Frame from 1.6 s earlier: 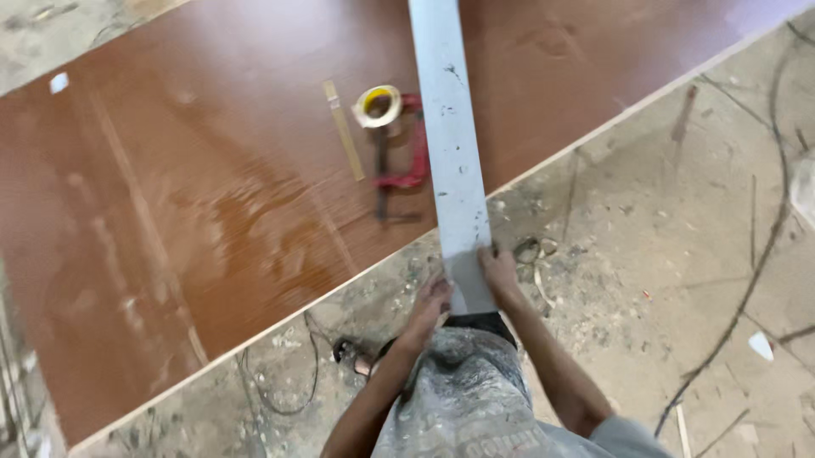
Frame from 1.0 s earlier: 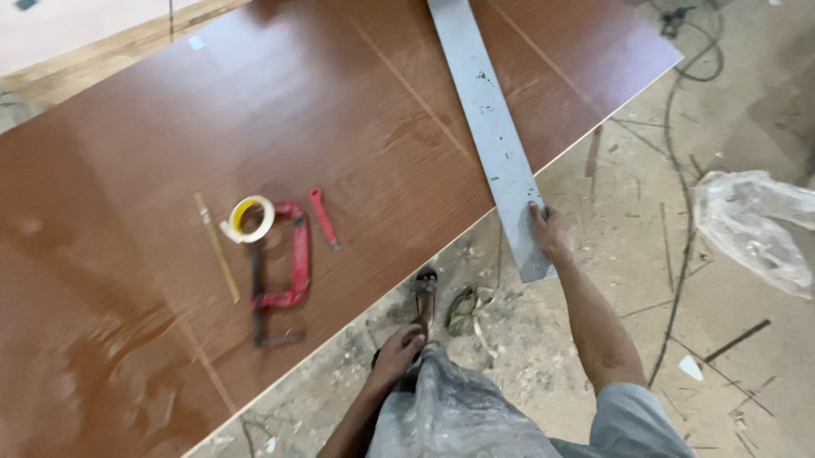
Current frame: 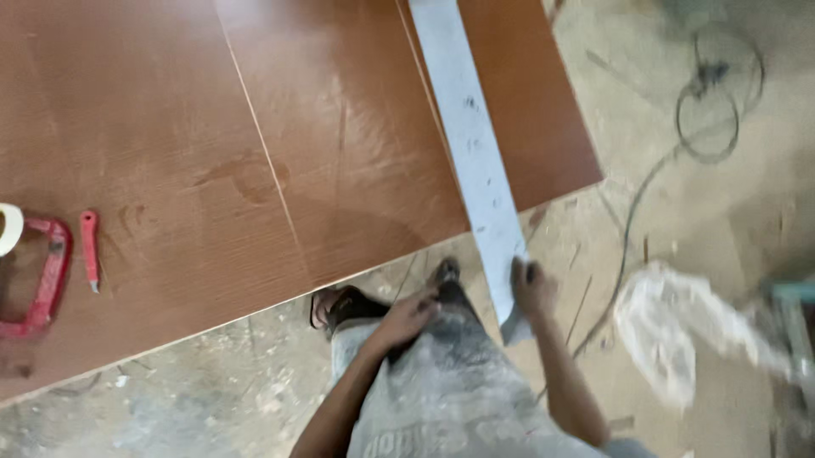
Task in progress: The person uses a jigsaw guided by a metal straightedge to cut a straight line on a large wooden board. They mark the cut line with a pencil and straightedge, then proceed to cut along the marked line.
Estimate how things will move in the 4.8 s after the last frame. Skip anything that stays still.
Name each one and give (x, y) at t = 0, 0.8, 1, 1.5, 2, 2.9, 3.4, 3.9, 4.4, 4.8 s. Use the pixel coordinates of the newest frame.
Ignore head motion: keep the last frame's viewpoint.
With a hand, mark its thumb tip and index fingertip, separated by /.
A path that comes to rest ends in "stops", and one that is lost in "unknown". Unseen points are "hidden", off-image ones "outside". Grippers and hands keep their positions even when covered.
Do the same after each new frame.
long metal straightedge: (469, 121) (474, 123) (482, 129) (492, 162) (489, 134) (416, 65) (416, 65) (477, 126) (508, 168) (500, 167)
left hand: (432, 307)/(430, 292) (483, 234)/(489, 234) (490, 220)/(493, 225) (488, 215)/(489, 219) (473, 205)/(473, 210) unknown
right hand: (518, 261)/(525, 274) (508, 213)/(512, 215) (513, 209)/(520, 215) (515, 205)/(516, 213) (506, 195)/(497, 194) unknown

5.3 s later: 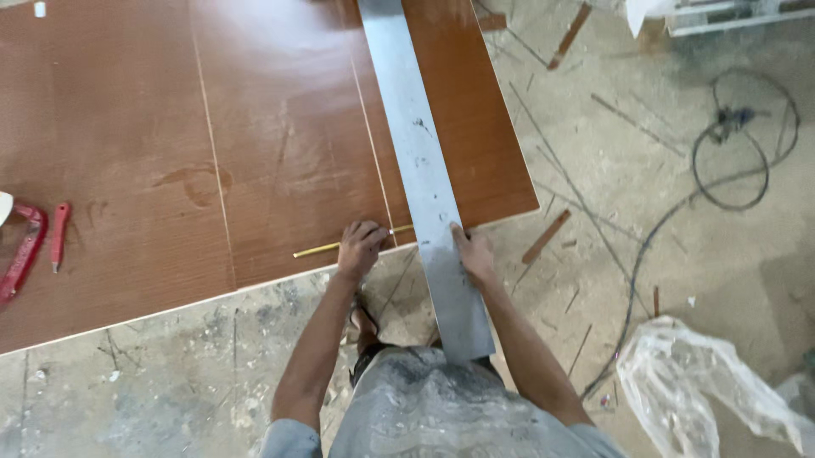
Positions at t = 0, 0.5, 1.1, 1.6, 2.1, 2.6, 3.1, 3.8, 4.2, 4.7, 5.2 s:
long metal straightedge: (422, 146) (419, 129) (420, 132) (420, 133) (420, 131) (424, 139) (431, 181) (423, 149) (419, 142) (424, 152) (422, 161)
thin yellow measuring strip: (353, 242) (357, 242) (300, 238) (249, 251) (248, 252) (248, 251) (355, 239) (335, 233) (206, 241) (199, 246) (199, 247)
left hand: (382, 236)/(387, 231) (385, 237)/(390, 231) (333, 226)/(334, 217) (275, 227)/(272, 225) (272, 229)/(269, 226) (275, 229)/(274, 223) (387, 230)/(388, 227) (362, 229)/(365, 219) (232, 216)/(231, 212) (226, 222)/(194, 216) (229, 222)/(197, 216)
right hand: (452, 224)/(458, 243) (458, 227)/(465, 247) (459, 228)/(462, 247) (460, 234)/(464, 254) (458, 237)/(463, 257) (460, 237)/(464, 252) (461, 237)/(467, 256) (459, 235)/(466, 252) (455, 233)/(462, 251) (459, 236)/(464, 255) (459, 237)/(465, 259)

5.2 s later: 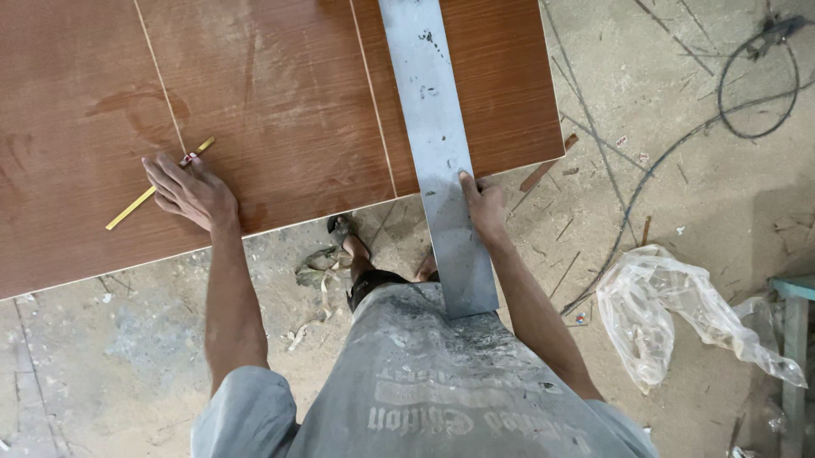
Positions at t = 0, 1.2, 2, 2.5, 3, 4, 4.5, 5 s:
long metal straightedge: (429, 89) (432, 108) (434, 106) (442, 33) (315, 49) (276, 120) (285, 130) (283, 134)
thin yellow measuring strip: (160, 184) (160, 188) (161, 187) (210, 183) (198, 192) (175, 210) (189, 202) (193, 205)
left hand: (192, 153)/(150, 147) (193, 158)/(156, 149) (209, 159)/(186, 145) (225, 138)/(222, 133) (224, 144)/(217, 126) (219, 200)/(212, 189) (229, 192)/(226, 189) (230, 193)/(228, 190)
right hand: (462, 174)/(466, 196) (465, 179)/(469, 205) (466, 176)/(472, 201) (487, 146)/(493, 172) (376, 173)/(393, 185) (312, 204)/(331, 219) (323, 200)/(336, 215) (318, 204)/(333, 221)

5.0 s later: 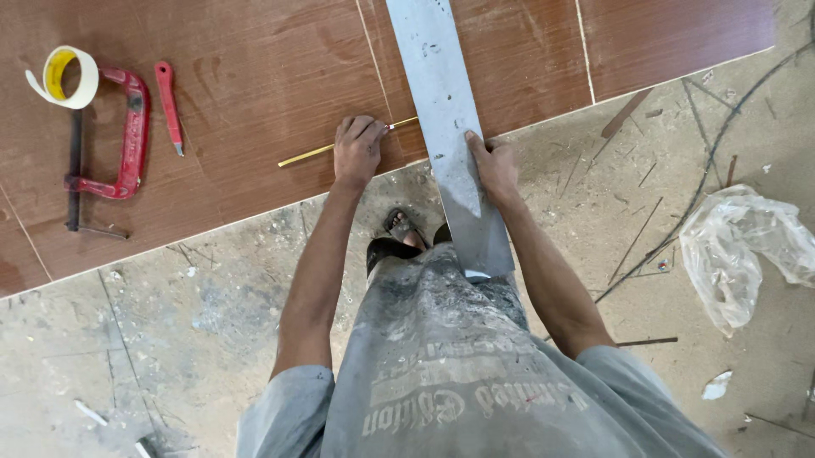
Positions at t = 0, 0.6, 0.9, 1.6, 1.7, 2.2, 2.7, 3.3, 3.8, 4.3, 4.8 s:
long metal straightedge: (433, 64) (434, 51) (434, 50) (432, 40) (431, 43) (435, 52) (438, 50) (439, 53) (442, 60) (443, 63) (447, 79)
thin yellow measuring strip: (348, 142) (348, 139) (349, 138) (349, 138) (338, 141) (242, 164) stops
left hand: (383, 128)/(383, 125) (382, 130)/(387, 126) (380, 129)/(389, 123) (381, 126)/(388, 121) (362, 125)/(371, 118) (265, 132)/(262, 133) (261, 130)/(252, 120) (264, 127)/(247, 114) (265, 128)/(248, 114) (264, 131)/(249, 118) (262, 135)/(249, 122)

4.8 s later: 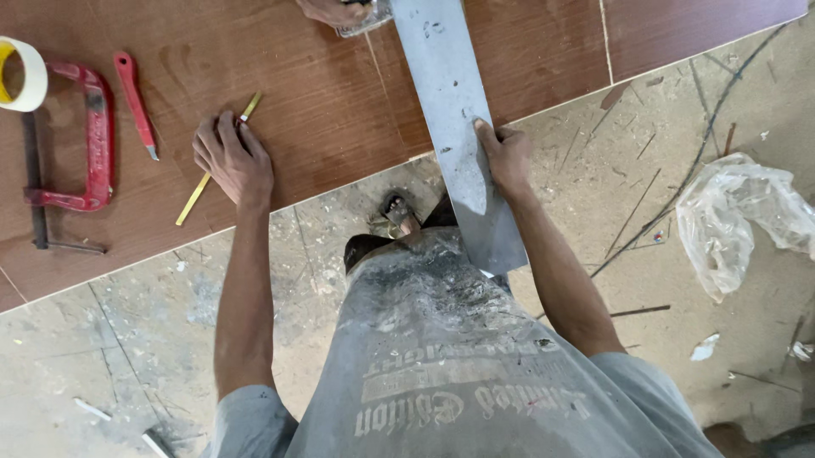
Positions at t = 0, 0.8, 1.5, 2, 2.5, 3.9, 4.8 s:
long metal straightedge: (442, 57) (459, 84) (448, 85) (443, 52) (421, 0) (279, 114) (279, 111)
thin yellow measuring strip: (218, 159) (218, 161) (218, 162) (216, 157) (195, 214) (170, 197) (179, 188)
left hand: (243, 125)/(228, 112) (243, 130)/(228, 116) (242, 132)/(228, 118) (235, 110)/(229, 113) (217, 163)/(187, 151) (223, 184)/(207, 171) (210, 181)/(212, 171)
right hand: (479, 123)/(480, 145) (479, 126)/(488, 155) (477, 125)/(484, 152) (479, 112)/(487, 137) (473, 95)/(482, 112) (314, 164)/(344, 177) (316, 169)/(332, 177)

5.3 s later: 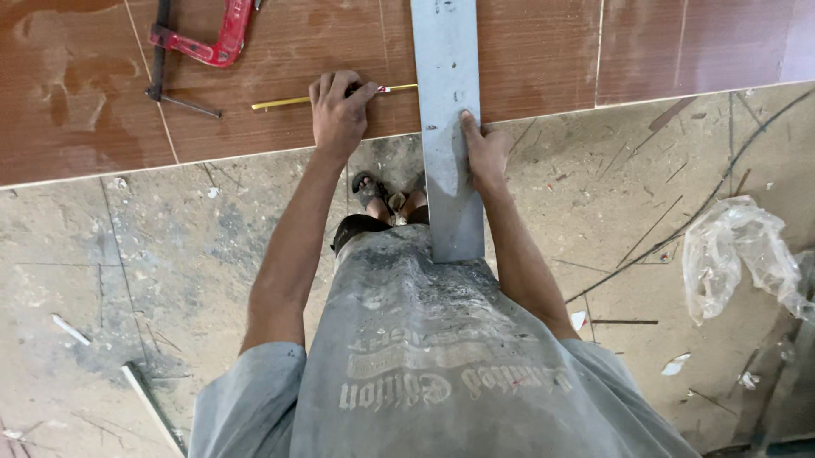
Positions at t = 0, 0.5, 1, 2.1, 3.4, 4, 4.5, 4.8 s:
long metal straightedge: (446, 53) (445, 49) (442, 45) (440, 12) (447, 56) (452, 63) (452, 61) (449, 52)
thin yellow measuring strip: (334, 97) (333, 98) (332, 99) (157, 128) stops
left hand: (359, 100)/(374, 89) (361, 98)/(373, 88) (361, 101)/(374, 90) (169, 94)/(168, 89) (168, 94)/(162, 92) stops
right hand: (465, 115)/(465, 128) (462, 117)/(462, 137) (461, 119)/(465, 131) (460, 121)/(461, 142) (465, 126)/(472, 157) (465, 126)/(470, 158) (464, 125)/(471, 160) (463, 126)/(469, 153)

